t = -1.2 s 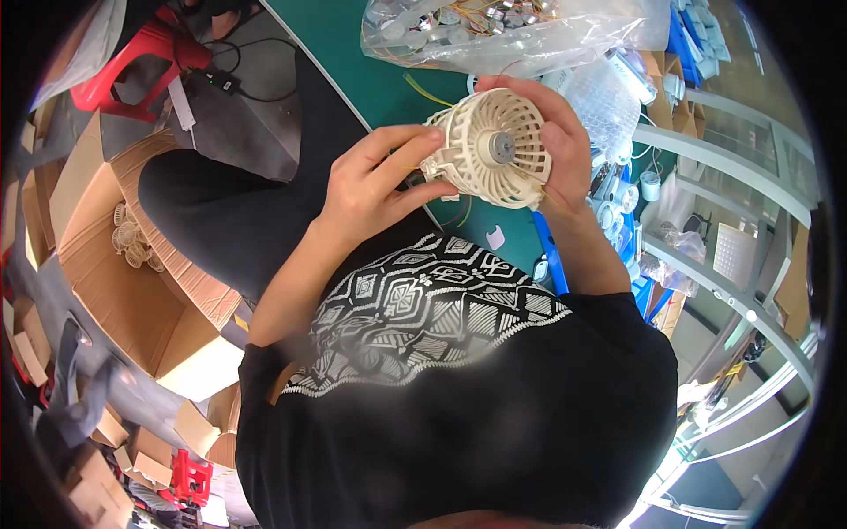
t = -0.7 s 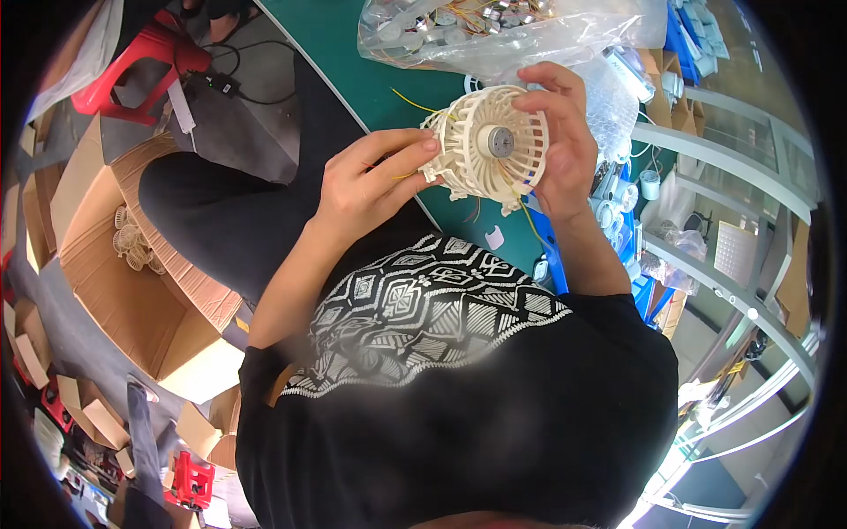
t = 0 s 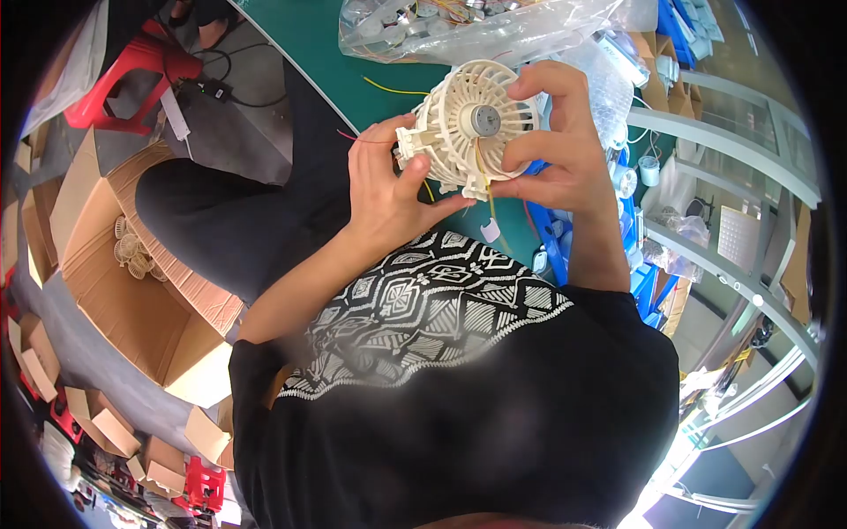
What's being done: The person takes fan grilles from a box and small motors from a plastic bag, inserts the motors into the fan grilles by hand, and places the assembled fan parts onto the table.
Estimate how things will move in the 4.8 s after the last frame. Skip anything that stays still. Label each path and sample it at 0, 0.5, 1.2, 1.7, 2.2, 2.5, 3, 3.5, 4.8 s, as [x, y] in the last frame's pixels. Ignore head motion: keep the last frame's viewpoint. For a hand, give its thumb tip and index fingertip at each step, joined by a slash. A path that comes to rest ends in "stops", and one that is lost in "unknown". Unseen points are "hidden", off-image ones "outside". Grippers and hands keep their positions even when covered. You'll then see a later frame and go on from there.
left hand: [459, 194]/[428, 148] [431, 176]/[408, 106] [412, 173]/[402, 130] [445, 207]/[416, 122] [413, 166]/[407, 126] [405, 168]/[401, 133] [401, 164]/[399, 133] [448, 182]/[419, 79] unknown
right hand: [491, 189]/[517, 163] [482, 194]/[488, 89] [475, 207]/[484, 77] [468, 209]/[478, 80] [474, 202]/[483, 73] [473, 202]/[485, 73] [488, 209]/[495, 64] [523, 139]/[521, 60] [478, 132]/[473, 67]

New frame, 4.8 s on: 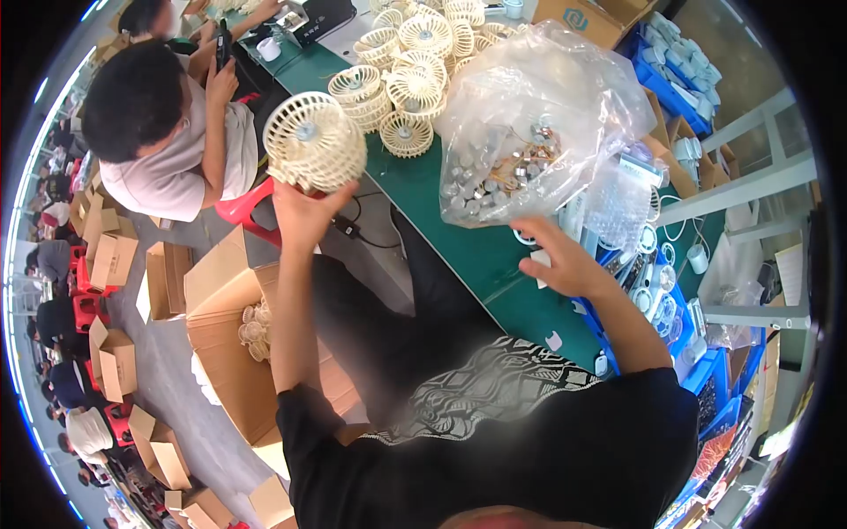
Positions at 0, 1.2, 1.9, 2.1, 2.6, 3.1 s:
stack of cream fan grilles with motors: [315, 142] [302, 43] stops
left hand: [354, 185]/[305, 147] [320, 61]/[295, 52] [309, 239]/[301, 230] [310, 319]/[303, 313] [290, 368]/[298, 371] [288, 348]/[292, 348]
right hand: [521, 267]/[515, 225] [503, 285]/[499, 250] [493, 273]/[499, 240] [493, 272]/[500, 242] [472, 284]/[465, 283] [310, 303]/[311, 306]

